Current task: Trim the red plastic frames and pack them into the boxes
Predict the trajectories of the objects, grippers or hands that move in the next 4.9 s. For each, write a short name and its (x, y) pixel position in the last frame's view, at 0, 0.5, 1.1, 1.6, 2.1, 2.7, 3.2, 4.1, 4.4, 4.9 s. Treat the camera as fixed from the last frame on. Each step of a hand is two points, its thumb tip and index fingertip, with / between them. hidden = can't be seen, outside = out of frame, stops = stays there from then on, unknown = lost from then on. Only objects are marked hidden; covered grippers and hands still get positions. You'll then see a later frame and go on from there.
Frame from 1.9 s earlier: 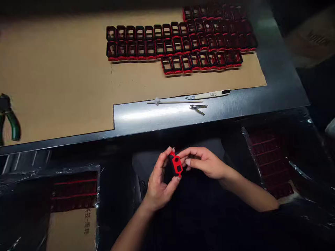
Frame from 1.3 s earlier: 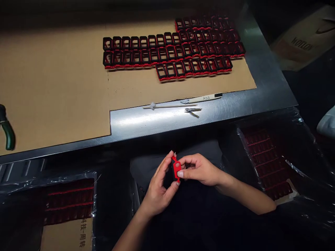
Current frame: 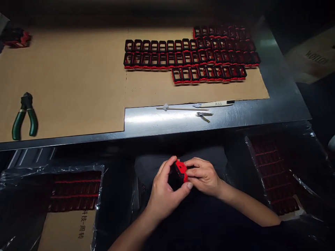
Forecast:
red and black plastic frame: (178, 174) (181, 173) (181, 173) (181, 174) (183, 179) (181, 172) stops
left hand: (187, 180)/(177, 157) (183, 179)/(178, 157) (182, 179)/(175, 157) (183, 180)/(173, 156) (185, 186)/(170, 163) (187, 183)/(177, 158) stops
right hand: (184, 175)/(180, 178) (187, 168)/(182, 165) (186, 172)/(181, 169) (186, 176)/(181, 170) (189, 177)/(187, 175) (185, 167)/(185, 169) (185, 168)/(186, 171) (184, 173)/(185, 172) (183, 174)/(185, 172) (185, 170)/(186, 172)

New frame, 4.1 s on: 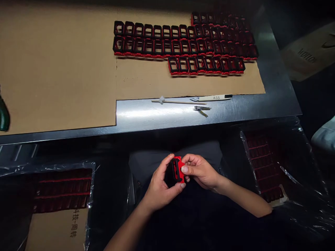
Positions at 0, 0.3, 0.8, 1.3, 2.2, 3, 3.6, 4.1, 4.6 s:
red and black plastic frame: (177, 170) (178, 170) (178, 169) (176, 173) (181, 172) (180, 172) (178, 171) (178, 171) (162, 172)
small metal clippers: (201, 110) (201, 110) (201, 110) (201, 110) (195, 174) (193, 174) (190, 176) (190, 177) (194, 148)
left hand: (182, 181)/(172, 156) (181, 181)/(173, 155) (183, 181)/(173, 155) (182, 183)/(173, 155) (188, 186)/(178, 154) (187, 186)/(176, 154) (185, 188)/(174, 154) (185, 191)/(174, 155) (165, 192)/(161, 155)
right hand: (181, 169)/(182, 168) (180, 170)/(182, 168) (182, 166)/(182, 167) (179, 169)/(180, 170) (195, 181)/(193, 182) (192, 184)/(189, 181) (190, 184)/(186, 182) (190, 185)/(185, 185) (197, 153)/(197, 147)

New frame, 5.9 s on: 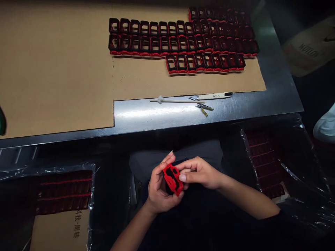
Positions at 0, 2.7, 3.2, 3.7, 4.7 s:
red and black plastic frame: (173, 179) (286, 187) (291, 182) hidden hidden
red and black plastic frame: (240, 62) (240, 62) (240, 62) (240, 62) (175, 165)
right hand: (179, 181)/(167, 174) (284, 184)/(287, 185) (294, 178)/(297, 180) (252, 82)/(246, 73) (176, 173)/(177, 172)

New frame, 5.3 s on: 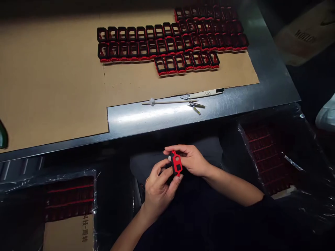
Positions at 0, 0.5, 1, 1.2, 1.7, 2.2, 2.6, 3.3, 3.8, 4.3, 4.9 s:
left hand: (178, 173)/(177, 168) (179, 173)/(180, 169) (179, 175)/(181, 171) (179, 175)/(181, 173) (179, 176)/(180, 174) (178, 176)/(180, 172) (178, 177)/(181, 173) (177, 177)/(177, 164) (184, 177)/(178, 163) (179, 175)/(183, 173) (175, 175)/(180, 178)
right hand: (170, 160)/(165, 149) (183, 160)/(177, 164) (181, 159)/(178, 165) (180, 168)/(176, 164) (180, 163)/(175, 163) (180, 164)/(178, 163) (180, 169)/(180, 166) (179, 171)/(178, 171) (180, 170)/(177, 173) (180, 160)/(180, 162) (180, 160)/(180, 163)

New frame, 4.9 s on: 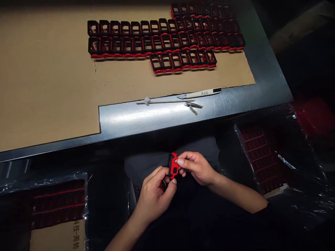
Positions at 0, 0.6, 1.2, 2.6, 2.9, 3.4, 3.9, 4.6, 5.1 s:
red and black plastic frame: (174, 165) (177, 163) (173, 167) (173, 173) (173, 173) (173, 173) (173, 176) (176, 177) (173, 175)
left hand: (171, 177)/(176, 180) (170, 179)/(175, 167) (176, 179)/(168, 157) (175, 182)/(156, 157) (175, 182)/(156, 157) (173, 180)/(158, 159) (174, 182)/(158, 161) (180, 192)/(157, 159) (176, 184)/(168, 158)
right hand: (177, 161)/(176, 164) (180, 162)/(180, 164) (178, 174)/(176, 175) (180, 166)/(173, 167) (177, 175)/(172, 168) (180, 170)/(173, 168) (175, 179)/(176, 177) (182, 173)/(175, 174) (173, 176)/(175, 173)

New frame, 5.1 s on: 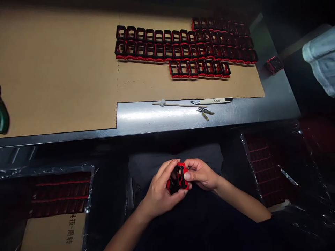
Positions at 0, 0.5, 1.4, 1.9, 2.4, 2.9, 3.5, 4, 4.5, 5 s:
small metal clippers: (205, 112) (208, 113) (194, 177) (192, 179) (191, 182) (207, 117) (208, 108) stops
red and black plastic frame: (182, 176) (174, 170) (182, 175) (180, 174) (179, 176) (165, 177) (171, 179) (177, 183) (179, 185) (179, 187)
red and black plastic frame: (171, 183) (164, 179) (170, 183) (168, 183) (166, 185) (158, 187) (164, 186) hidden hidden hidden
left hand: (182, 185)/(178, 159) (178, 182)/(169, 156) (184, 186)/(180, 157) (184, 185)/(178, 157) (186, 192)/(177, 158) (172, 195)/(160, 160) (178, 191)/(162, 166) (182, 190)/(171, 172) (182, 192)/(173, 174) (183, 192)/(174, 176)
right hand: (183, 177)/(182, 174) (204, 121)/(211, 111) (193, 185)/(190, 186) (192, 189)/(188, 186) (191, 189)/(187, 188) (207, 124)/(210, 118) (179, 179)/(168, 171) (181, 179)/(173, 186) (181, 182)/(185, 190) (182, 183)/(186, 190)

